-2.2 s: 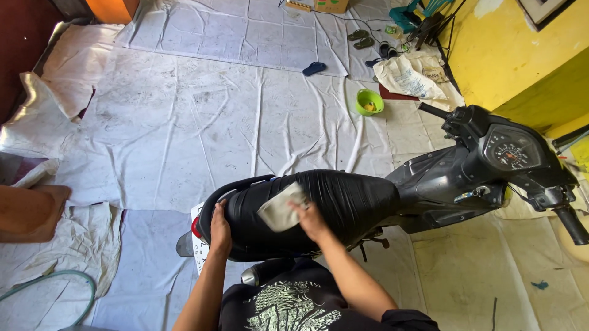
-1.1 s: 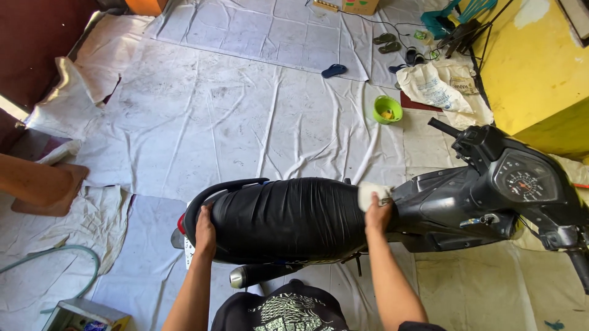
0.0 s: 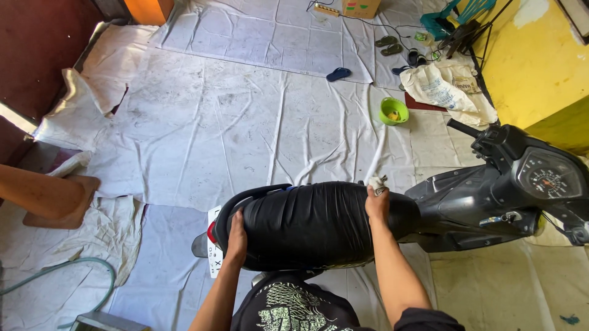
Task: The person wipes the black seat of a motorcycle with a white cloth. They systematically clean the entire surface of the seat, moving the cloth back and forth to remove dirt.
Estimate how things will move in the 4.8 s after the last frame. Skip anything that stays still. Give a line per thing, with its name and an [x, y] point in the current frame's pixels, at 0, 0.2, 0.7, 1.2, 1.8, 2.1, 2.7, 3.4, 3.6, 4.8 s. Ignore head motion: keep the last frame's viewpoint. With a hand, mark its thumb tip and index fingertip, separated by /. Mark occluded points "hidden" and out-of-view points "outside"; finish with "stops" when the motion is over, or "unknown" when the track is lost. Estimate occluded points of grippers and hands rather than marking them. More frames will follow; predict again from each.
white cloth: [377, 185] [327, 194] [299, 207] [330, 192] [306, 207] [356, 195] [372, 186] [256, 226] [284, 217] [259, 226]
left hand: [239, 209]/[243, 204] [240, 209]/[244, 204] [235, 209]/[244, 202] [234, 207]/[242, 201] [231, 210]/[246, 202] [233, 208]/[246, 201] [233, 213]/[248, 210] [230, 210]/[246, 207] [228, 212]/[245, 208] [236, 205]/[247, 199]
right hand: [368, 184]/[379, 186] [318, 200]/[333, 185] [300, 204]/[310, 200] [325, 203]/[333, 194] [313, 201]/[316, 196] [364, 186]/[366, 186] [367, 187]/[372, 183] [266, 236]/[256, 216] [293, 216]/[287, 207] [254, 239]/[252, 221]

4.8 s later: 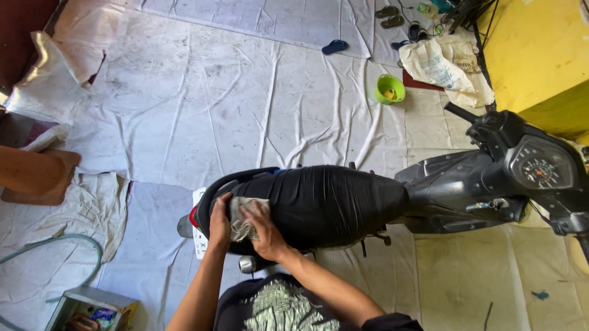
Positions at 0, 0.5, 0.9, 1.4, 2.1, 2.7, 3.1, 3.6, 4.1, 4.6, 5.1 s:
white cloth: [247, 217] [364, 167] [280, 189] [351, 165] [284, 178] [375, 162] [264, 207] [355, 182] [267, 212] [318, 189] [304, 189]
left hand: [223, 197]/[234, 190] [211, 198]/[229, 191] [213, 198]/[232, 191] [214, 203]/[236, 199] [217, 200]/[238, 198] [215, 202]/[236, 198] [210, 203]/[229, 195] [233, 206]/[231, 197] [234, 211]/[233, 196] [238, 212]/[234, 198] [243, 214]/[237, 199]
right hand: [242, 231]/[239, 212] [358, 163]/[363, 158] [283, 200]/[276, 182] [361, 160]/[360, 154] [286, 180]/[283, 174] [371, 164]/[373, 159] [265, 221]/[259, 201] [353, 178]/[361, 176] [267, 226]/[262, 204] [327, 188]/[330, 182] [295, 196]/[303, 182]

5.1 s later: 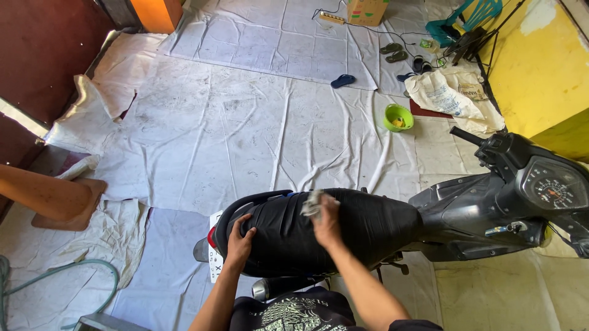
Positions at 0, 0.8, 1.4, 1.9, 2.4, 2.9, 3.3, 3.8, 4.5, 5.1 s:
white cloth: [315, 203] [369, 189] [290, 215] [313, 198] [334, 215] [329, 196] [305, 207] [385, 192] [358, 175] [345, 191]
left hand: [256, 228]/[251, 213] [245, 228]/[253, 212] [239, 218]/[246, 214] [241, 216]/[248, 212] [242, 218]/[249, 212] [241, 218]/[245, 214] [254, 218]/[237, 213] [247, 221]/[245, 214] stops
right hand: [307, 210]/[314, 197] [362, 191]/[374, 186] [301, 210]/[295, 221] [308, 208]/[307, 191] [343, 214]/[346, 212] [328, 207]/[325, 188] [313, 212]/[304, 205] [392, 196]/[390, 191] [365, 173]/[362, 170] [337, 195]/[339, 183]

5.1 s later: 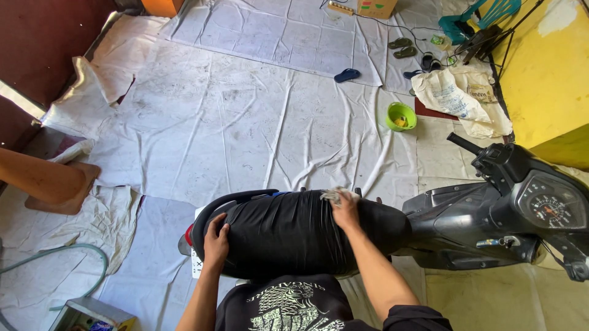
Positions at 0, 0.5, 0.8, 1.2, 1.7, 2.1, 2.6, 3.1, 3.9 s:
white cloth: [337, 197] [250, 232] [348, 201] [302, 215] [299, 226] [348, 200] [269, 220] [390, 195] [339, 193]
right hand: [328, 200]/[331, 189] [251, 242]/[247, 230] [353, 198]/[355, 196] [291, 233]/[290, 215] [309, 224]/[313, 219] [342, 201]/[349, 197] [279, 216]/[278, 216] [386, 200]/[389, 194] [359, 187]/[349, 183]

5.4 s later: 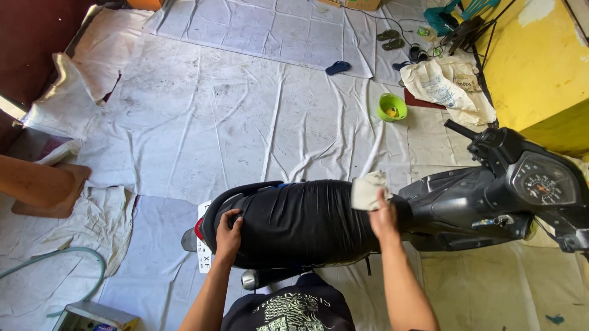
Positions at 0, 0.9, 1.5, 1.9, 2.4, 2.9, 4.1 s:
white cloth: [369, 191] [334, 208] [252, 221] [339, 195] [290, 194] [269, 198] [307, 183]
left hand: [240, 218]/[240, 210] [236, 220]/[241, 211] [228, 214]/[240, 212] [230, 208]/[239, 206] [233, 216]/[239, 215] [234, 218]/[241, 219] [239, 217]/[242, 217]
right hand: [380, 189]/[380, 185] [350, 199]/[350, 198] [238, 244]/[235, 233] [356, 190]/[354, 188] [275, 205]/[273, 202] [284, 207]/[269, 205] [297, 190]/[298, 185]

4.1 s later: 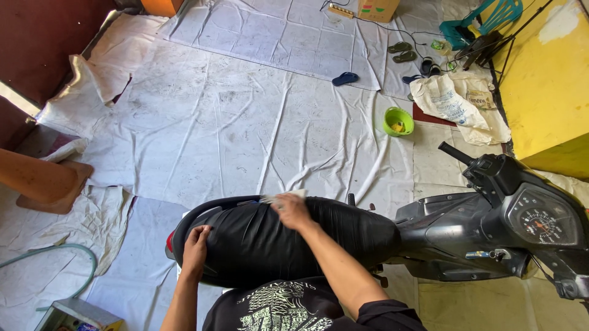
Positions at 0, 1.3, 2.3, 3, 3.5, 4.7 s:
white cloth: [284, 197] [270, 214] [289, 219] [311, 195] [378, 204] [296, 261]
left hand: [206, 229]/[210, 229] [208, 230]/[209, 216] [203, 226]/[208, 218] [202, 229]/[203, 219] [199, 228]/[198, 220] [199, 224]/[214, 219]
right hand: [273, 204]/[275, 198] [254, 233]/[251, 219] [267, 230]/[268, 217] [341, 195]/[327, 186] [385, 199]/[385, 202] [299, 278]/[282, 265]

